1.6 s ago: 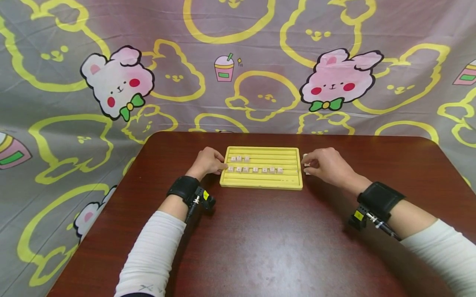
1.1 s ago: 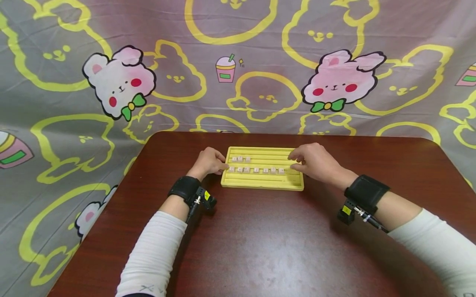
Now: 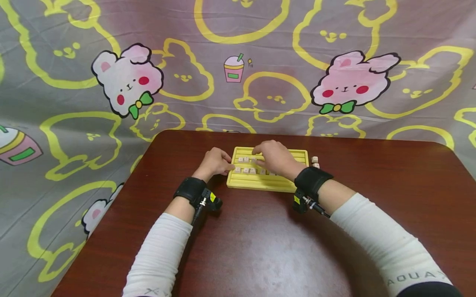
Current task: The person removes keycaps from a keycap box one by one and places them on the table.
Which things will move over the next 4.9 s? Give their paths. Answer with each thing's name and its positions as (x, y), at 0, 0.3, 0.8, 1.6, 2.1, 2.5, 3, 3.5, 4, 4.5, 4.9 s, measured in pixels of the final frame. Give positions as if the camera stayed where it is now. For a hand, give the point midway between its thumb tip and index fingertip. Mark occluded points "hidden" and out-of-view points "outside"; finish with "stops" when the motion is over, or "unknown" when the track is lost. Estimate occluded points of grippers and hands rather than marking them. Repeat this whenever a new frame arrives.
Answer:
small pale keycap: (254, 161) (254, 161) (255, 159) (255, 159) (257, 159) (258, 159) (259, 161) (266, 164) (275, 165) (285, 167) (293, 168)
right hand: (243, 159) (241, 159) (241, 161) (243, 161) (245, 160) (245, 160) (245, 162) (253, 165) (261, 166) (271, 169) (279, 168)

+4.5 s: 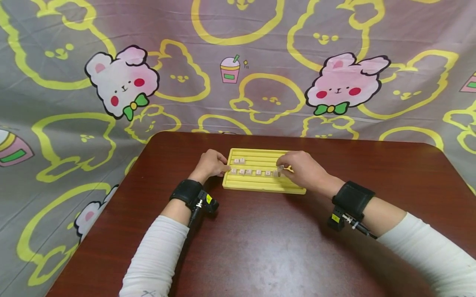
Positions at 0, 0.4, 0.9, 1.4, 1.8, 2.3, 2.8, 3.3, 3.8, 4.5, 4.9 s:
small pale keycap: (280, 167) (288, 168) (300, 172) (309, 176) (313, 179) (314, 182) stops
right hand: (267, 170) (274, 169) (286, 172) (294, 176) (298, 179) (300, 181) stops

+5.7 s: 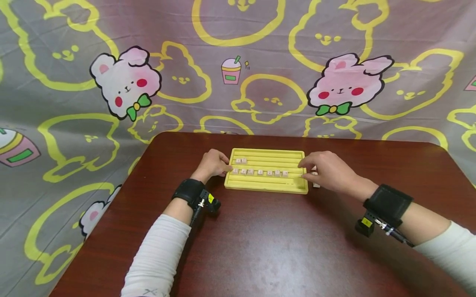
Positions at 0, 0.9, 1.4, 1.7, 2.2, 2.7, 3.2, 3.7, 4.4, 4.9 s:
small pale keycap: (244, 161) (244, 161) (244, 161) (244, 161) (244, 161) (244, 161) (245, 161) (246, 160) (250, 161) (260, 162)
right hand: (287, 172) (248, 160) (238, 158) (233, 160) (233, 159) (232, 162) (233, 161) (234, 159) (237, 161) (247, 163)

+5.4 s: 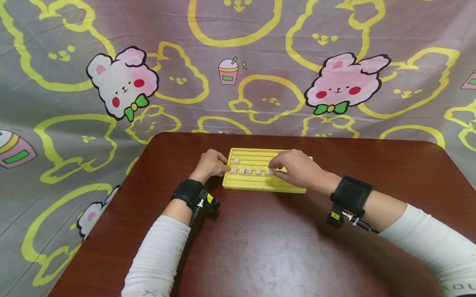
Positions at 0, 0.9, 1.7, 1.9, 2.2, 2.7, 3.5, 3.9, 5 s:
small pale keycap: (272, 169) (293, 179) (310, 187) (312, 188) (314, 190) stops
right hand: (260, 171) (281, 179) (295, 186) (297, 187) (300, 189) (301, 190) (302, 191) (302, 190) (297, 179)

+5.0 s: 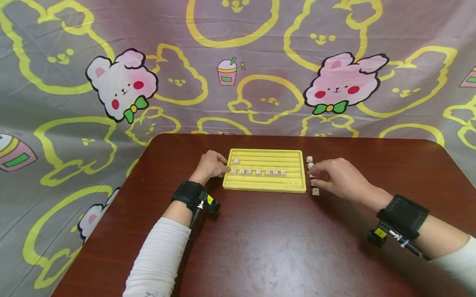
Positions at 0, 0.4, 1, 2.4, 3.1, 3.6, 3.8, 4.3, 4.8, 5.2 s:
right hand: (297, 179) (279, 177) (247, 163) (225, 159) (224, 160) (226, 163) (227, 163) (229, 162) stops

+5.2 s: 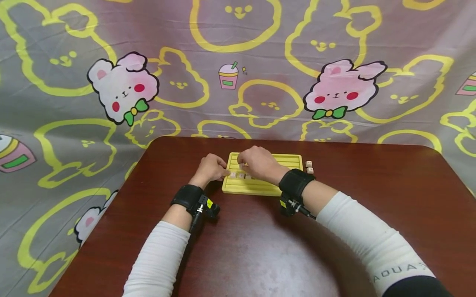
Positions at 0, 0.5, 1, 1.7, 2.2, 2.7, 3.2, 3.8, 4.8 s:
small pale keycap: (242, 166) (256, 170) (273, 174) (294, 182) (306, 186) (310, 195) (314, 202) (315, 206) (315, 207)
right hand: (231, 167) (244, 170) (260, 175) (280, 182) (291, 187) (295, 195) (299, 201) (300, 204) (300, 205)

